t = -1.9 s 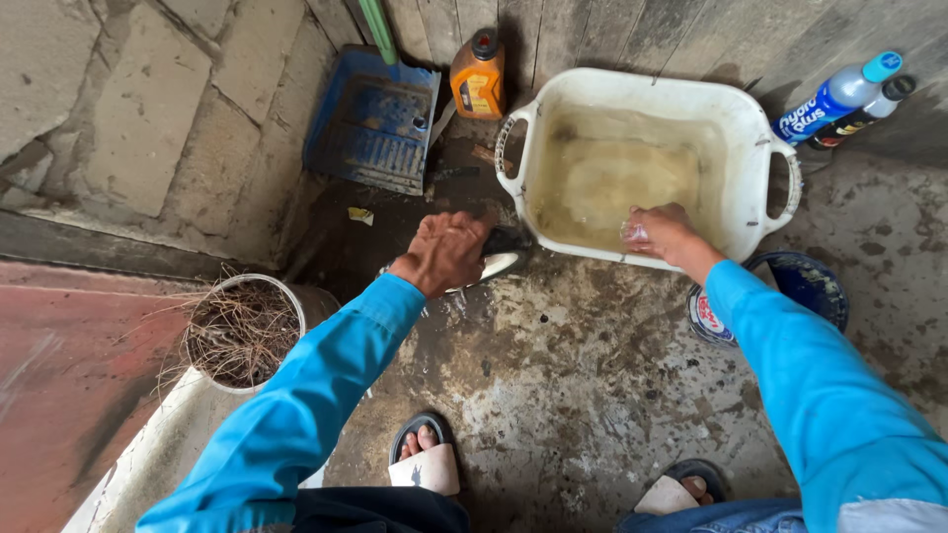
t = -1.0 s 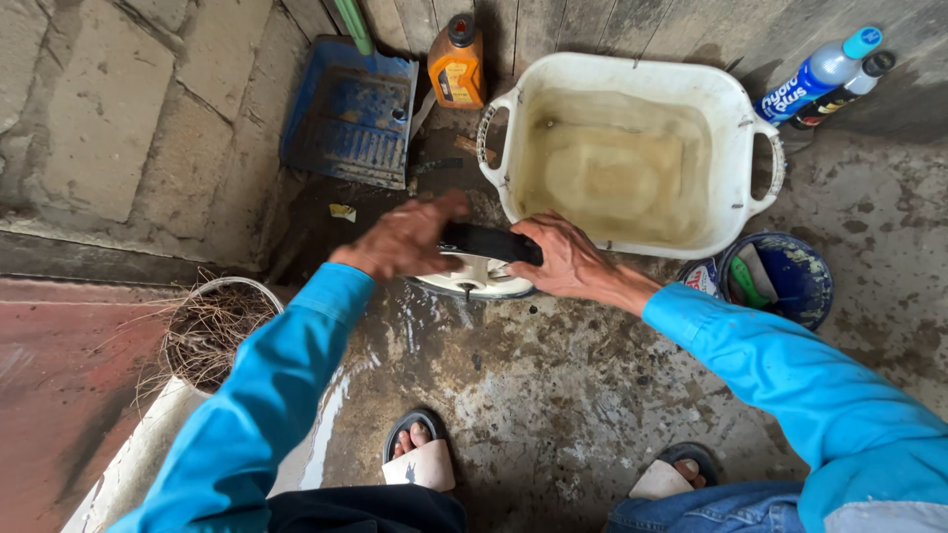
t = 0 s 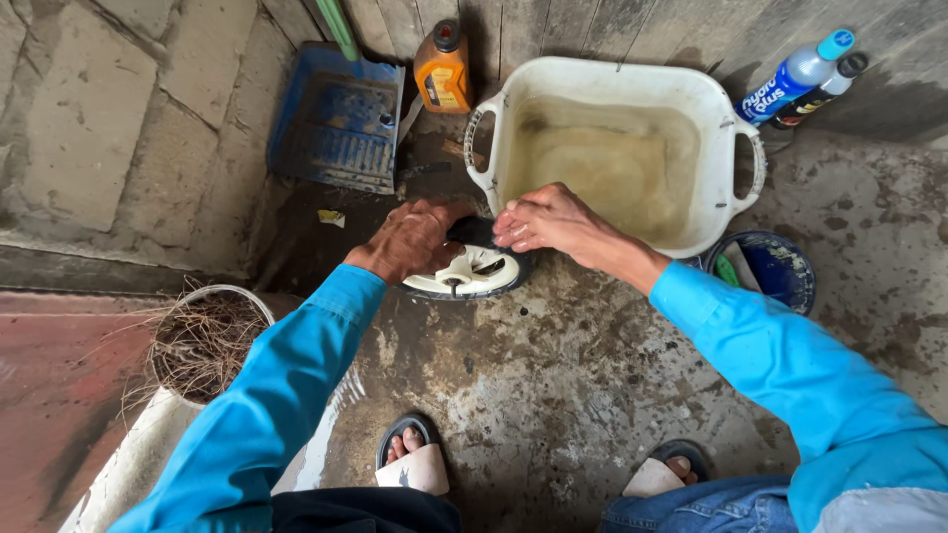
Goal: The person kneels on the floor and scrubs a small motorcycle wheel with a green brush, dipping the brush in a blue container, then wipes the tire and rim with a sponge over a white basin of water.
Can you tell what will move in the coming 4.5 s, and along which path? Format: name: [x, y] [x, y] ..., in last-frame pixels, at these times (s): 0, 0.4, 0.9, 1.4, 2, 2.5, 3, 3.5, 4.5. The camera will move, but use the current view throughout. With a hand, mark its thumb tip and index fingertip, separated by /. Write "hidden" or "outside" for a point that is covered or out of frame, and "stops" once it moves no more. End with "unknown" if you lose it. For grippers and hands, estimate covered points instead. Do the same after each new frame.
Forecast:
left hand: [456, 251]/[474, 219] [449, 262]/[468, 213] [442, 259]/[460, 228] [467, 270]/[489, 229] [419, 261]/[435, 216] [454, 263]/[476, 209] [443, 266]/[457, 228] [473, 261]/[486, 219] [437, 262]/[444, 199]
right hand: [512, 206]/[500, 224] [593, 196]/[602, 205] [486, 220]/[479, 235] [610, 188]/[628, 187] [548, 194]/[565, 212] [561, 189]/[552, 212] [578, 199]/[597, 208] [528, 200]/[524, 218] [604, 190]/[615, 209]

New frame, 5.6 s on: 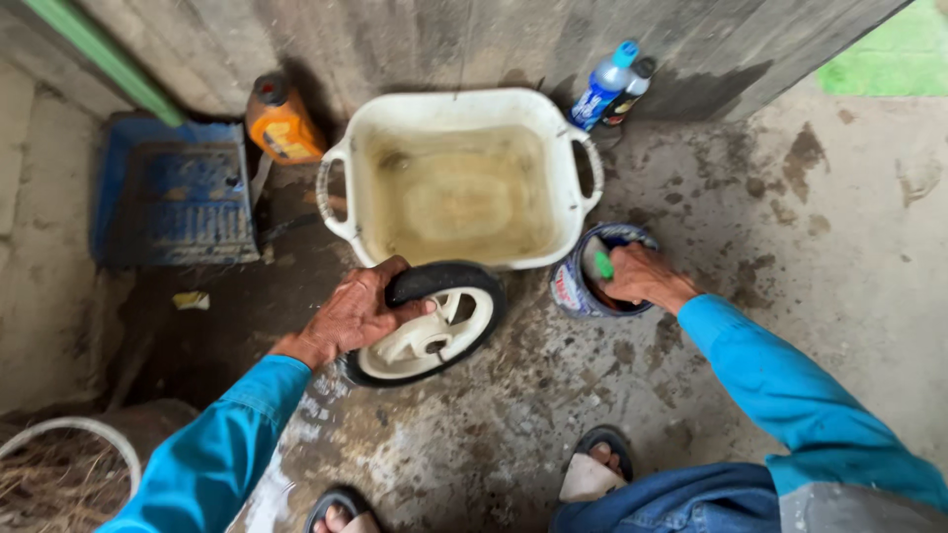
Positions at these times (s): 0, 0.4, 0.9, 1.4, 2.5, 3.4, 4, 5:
small white wheel with black tire: [425, 324] [466, 301] [471, 313] [475, 313] [469, 323] [475, 314] [482, 311] [485, 315]
green-handled brush: [603, 265] [625, 262] [612, 251] [612, 251] [612, 251] [600, 253] [491, 292] [452, 276]
pink and white sponge: [592, 261] [592, 261] [588, 266] [654, 210] [583, 178] [583, 178] hidden hidden
left hand: [429, 309]/[410, 287] [464, 286]/[455, 272] [465, 298]/[448, 283] [469, 298]/[455, 284] [456, 304]/[442, 292] [474, 292]/[455, 282] [487, 289]/[457, 274] [493, 279]/[460, 265]
right hand: [608, 280]/[621, 281] [609, 279]/[601, 262] [582, 283]/[588, 250] [679, 202]/[683, 192] [611, 289]/[598, 272] [593, 270]/[583, 255] [529, 323]/[522, 303] [519, 320]/[511, 301]

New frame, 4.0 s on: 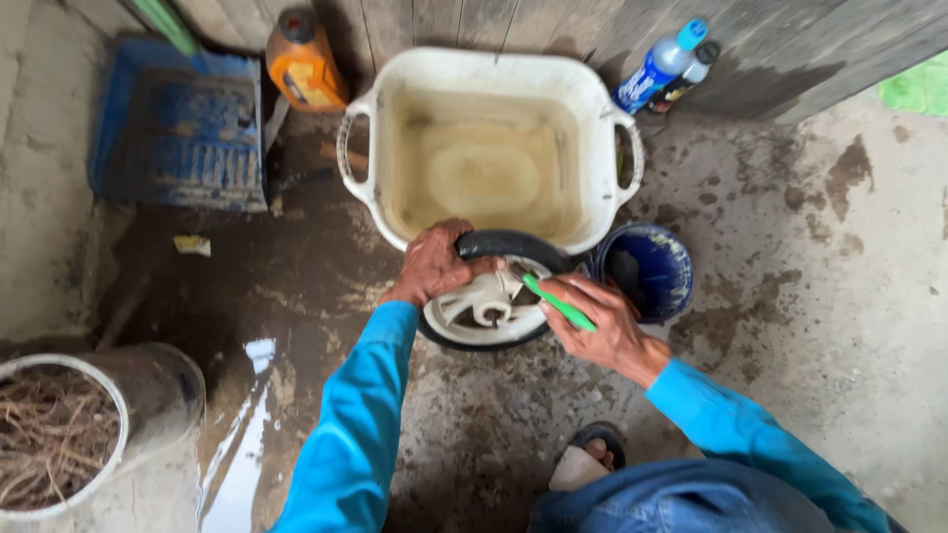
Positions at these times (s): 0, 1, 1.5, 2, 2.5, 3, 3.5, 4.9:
green-handled brush: [551, 299] [510, 276] [518, 289] [498, 278] [489, 286] [505, 277] [513, 269] [481, 285]
right hand: [542, 311]/[538, 290] [533, 307]/[528, 287] [531, 308]/[530, 301] [527, 303]/[513, 290] [538, 307]/[525, 295] [540, 302]/[543, 299] [544, 282]/[544, 280] [549, 306]/[544, 288]

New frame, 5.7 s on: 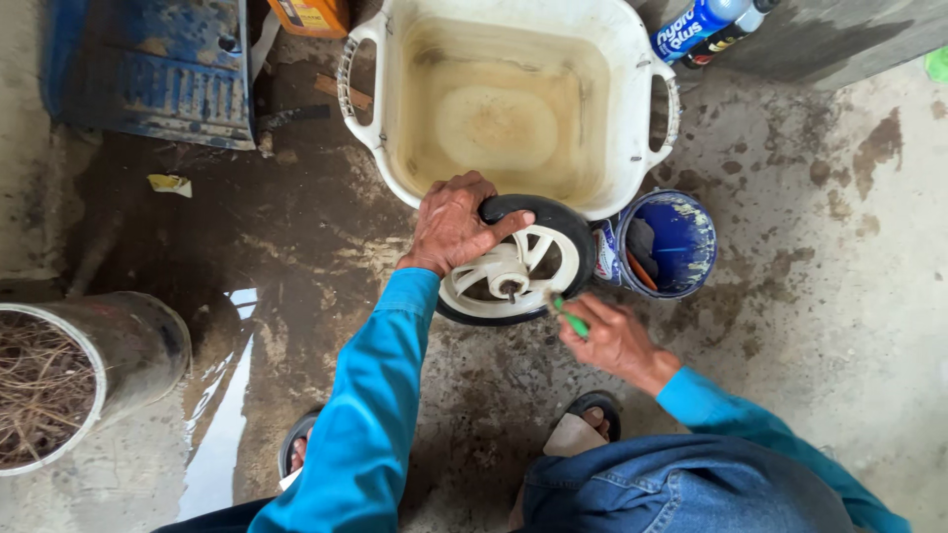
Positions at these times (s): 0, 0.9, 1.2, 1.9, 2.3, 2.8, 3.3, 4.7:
green-handled brush: [567, 314] [553, 278] [551, 275] [559, 316] [564, 306] [564, 269] [546, 263] [601, 276]
left hand: [528, 224]/[493, 207] [523, 225]/[488, 206] [519, 227]/[485, 208] [514, 215]/[477, 196] [517, 217]/[481, 201] [520, 215]/[483, 195] [521, 217]/[484, 199] [517, 214]/[479, 206]
right hand: [568, 313]/[564, 305] [549, 278]/[556, 279] [545, 281]/[546, 288] [548, 316]/[548, 297] [553, 303]/[553, 290] [554, 277]/[551, 262] [543, 271]/[537, 251] [598, 278]/[600, 268]

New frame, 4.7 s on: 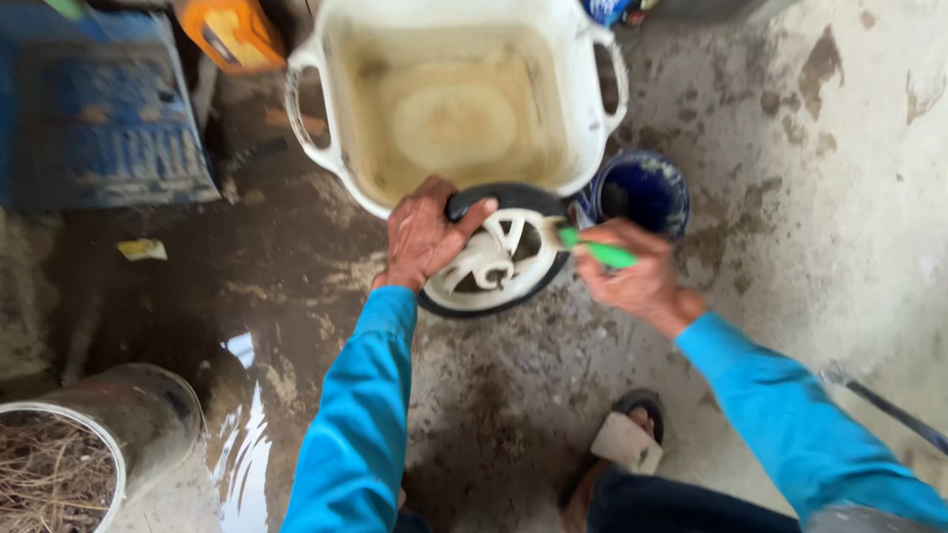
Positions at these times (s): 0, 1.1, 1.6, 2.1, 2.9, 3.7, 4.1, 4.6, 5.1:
green-handled brush: [587, 247] [602, 229] [560, 259] [535, 274] [537, 236] [551, 243] [557, 235] [531, 227] [531, 241]
left hand: [493, 205]/[454, 205] [488, 206]/[441, 198] [491, 203]/[444, 194] [491, 201]/[443, 194] [493, 200]/[444, 190] [490, 206]/[443, 197] [482, 202]/[440, 197] [469, 216]/[430, 159] [485, 212]/[454, 174]
right hand: [584, 249]/[584, 240] [597, 234]/[595, 226] [555, 262]/[550, 244] [537, 279]/[533, 269] [534, 241]/[542, 242] [540, 242]/[536, 242] [545, 237]/[542, 235] [524, 228]/[523, 216] [516, 246]/[511, 244]

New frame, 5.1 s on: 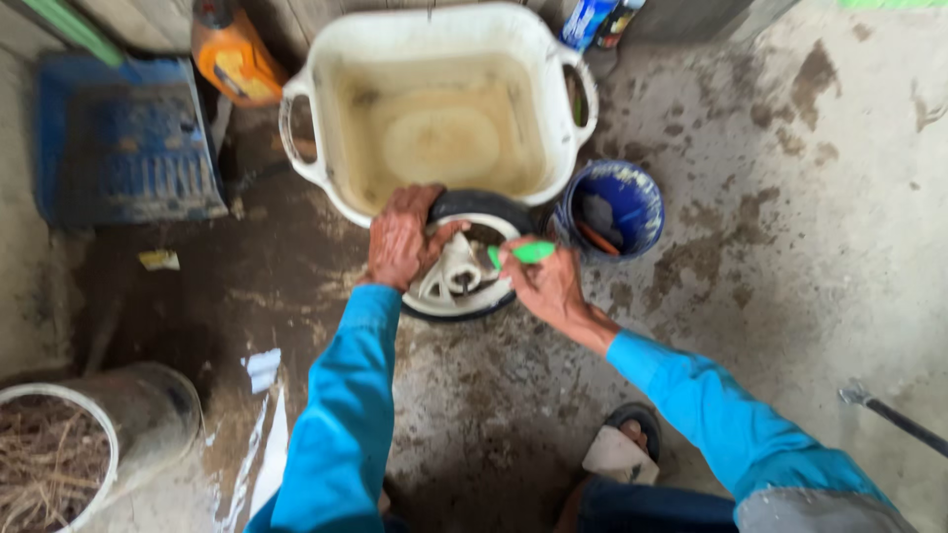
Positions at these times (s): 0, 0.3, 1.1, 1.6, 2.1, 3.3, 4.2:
green-handled brush: [518, 253] [507, 245] [491, 250] [519, 256] [586, 212] [509, 245] [542, 248]
right hand: [504, 257]/[499, 256] [494, 250]/[490, 247] [487, 254]/[480, 242] [518, 260]/[515, 257] [580, 200]/[569, 191] [502, 249]/[520, 256] [532, 249]/[541, 251]

